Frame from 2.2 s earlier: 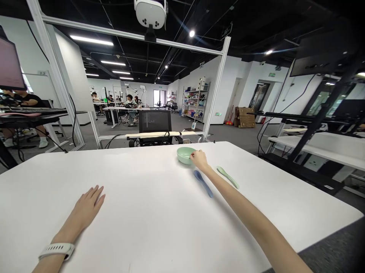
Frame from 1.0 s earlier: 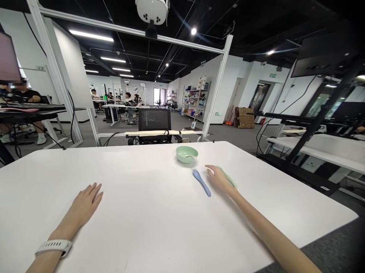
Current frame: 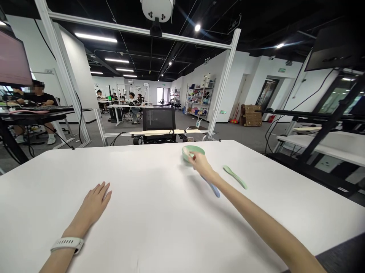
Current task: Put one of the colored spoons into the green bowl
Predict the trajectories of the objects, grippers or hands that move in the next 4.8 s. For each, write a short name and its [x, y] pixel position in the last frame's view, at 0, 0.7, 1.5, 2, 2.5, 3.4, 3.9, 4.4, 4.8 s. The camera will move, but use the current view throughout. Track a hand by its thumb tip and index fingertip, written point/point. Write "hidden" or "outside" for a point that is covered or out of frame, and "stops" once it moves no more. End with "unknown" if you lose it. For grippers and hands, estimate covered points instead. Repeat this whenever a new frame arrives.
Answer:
beige spoon: [189, 155] [179, 183] stops
blue spoon: [213, 187] [213, 187] [213, 187] [213, 174] [235, 170] [211, 175] [230, 171] stops
green spoon: [235, 177] [235, 177] [235, 177] [235, 177] [235, 177] [210, 179] stops
right hand: [190, 159]/[187, 155] [180, 188]/[176, 180] [187, 177]/[189, 173] [214, 176]/[216, 176] [233, 176]/[235, 178] [208, 180]/[213, 182] [229, 172]/[230, 173] [232, 173]/[232, 175] [234, 174]/[232, 176]

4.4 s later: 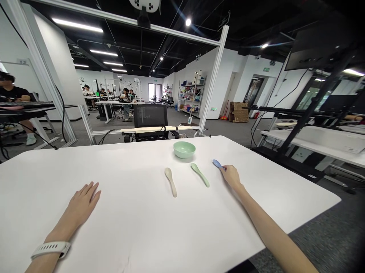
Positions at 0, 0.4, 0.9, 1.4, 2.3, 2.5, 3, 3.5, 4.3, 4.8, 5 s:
beige spoon: [171, 182] [171, 182] [171, 182] [171, 182] [171, 182] [171, 182] [171, 182] [170, 178] [184, 151] [187, 152] [187, 152]
right hand: [221, 167]/[221, 168] [222, 168]/[221, 169] [222, 168]/[221, 168] [217, 164]/[214, 160] [205, 169]/[200, 167] [205, 169]/[200, 166] [203, 165]/[198, 162] [170, 182]/[167, 177] [185, 149]/[185, 151] [196, 149]/[192, 148] [203, 160]/[197, 156]

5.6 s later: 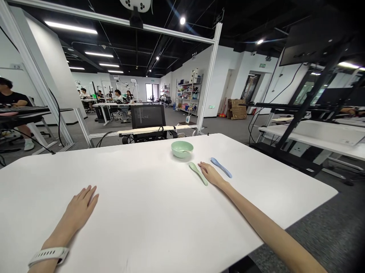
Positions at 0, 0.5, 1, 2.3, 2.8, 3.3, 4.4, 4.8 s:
beige spoon: [185, 151] [185, 151] [184, 150] [191, 172] [178, 174] [194, 172] [195, 171] [198, 174]
green spoon: [198, 173] [198, 173] [198, 173] [188, 175] [174, 186] stops
left hand: [96, 197]/[94, 188] [96, 196]/[94, 188] [95, 197]/[94, 188] [137, 192]/[140, 183] [183, 198]/[174, 175] [183, 196]/[176, 179] [179, 193]/[175, 179] [170, 185]/[167, 171]
right hand: [201, 167]/[197, 165] [203, 165]/[197, 162] [187, 148]/[186, 149] [190, 176]/[193, 178] [174, 179]/[178, 180] [194, 172]/[195, 173] [196, 172]/[196, 172] [199, 166]/[198, 167]

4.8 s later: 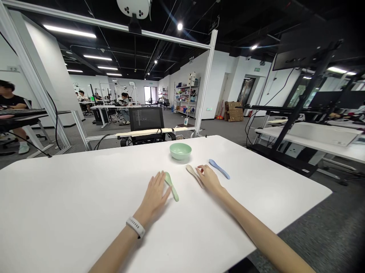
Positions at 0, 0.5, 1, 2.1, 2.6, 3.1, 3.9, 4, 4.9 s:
left hand: [169, 187]/[166, 173] [84, 198]/[83, 191] [82, 200]/[80, 195] stops
right hand: [198, 168]/[197, 169] [200, 169]/[195, 167] [200, 170]/[195, 167] [188, 175]/[182, 173] [176, 195]/[170, 193] [176, 194]/[170, 193] [176, 193]/[170, 193] [176, 193]/[170, 192] [199, 171]/[195, 167]

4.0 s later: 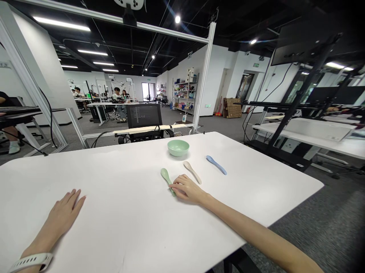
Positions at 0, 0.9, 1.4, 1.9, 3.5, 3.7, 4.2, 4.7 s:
beige spoon: [193, 172] [193, 172] [193, 172] [191, 169] [181, 150] [181, 150] [181, 149] [184, 144]
right hand: [174, 189]/[168, 188] [197, 167]/[193, 163] [196, 167]/[193, 163] [193, 172]/[192, 169] [198, 166]/[196, 163] [198, 167]/[195, 164] [183, 146]/[183, 148] [185, 147]/[185, 151]

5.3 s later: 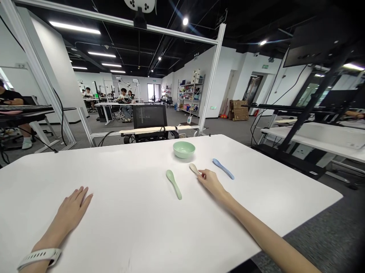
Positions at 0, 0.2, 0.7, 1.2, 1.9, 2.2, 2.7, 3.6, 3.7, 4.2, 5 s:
blue spoon: [224, 168] [224, 168] [221, 166] [167, 181] [172, 186] stops
green spoon: [175, 184] [175, 184] [175, 184] [175, 184] [187, 170] [216, 162] [222, 166] stops
left hand: [88, 197]/[85, 190] [89, 197]/[86, 189] [90, 193]/[89, 185] [166, 182]/[165, 194] [168, 181]/[169, 190] [170, 180]/[171, 189] stops
right hand: [196, 173]/[199, 179] [196, 172]/[197, 177] [226, 170]/[225, 171] [168, 190]/[170, 190] [189, 175]/[185, 169] [217, 167]/[215, 162] [226, 169]/[223, 168] [225, 168]/[224, 170] [224, 168]/[224, 170] [224, 167]/[224, 170] [226, 169]/[224, 170]

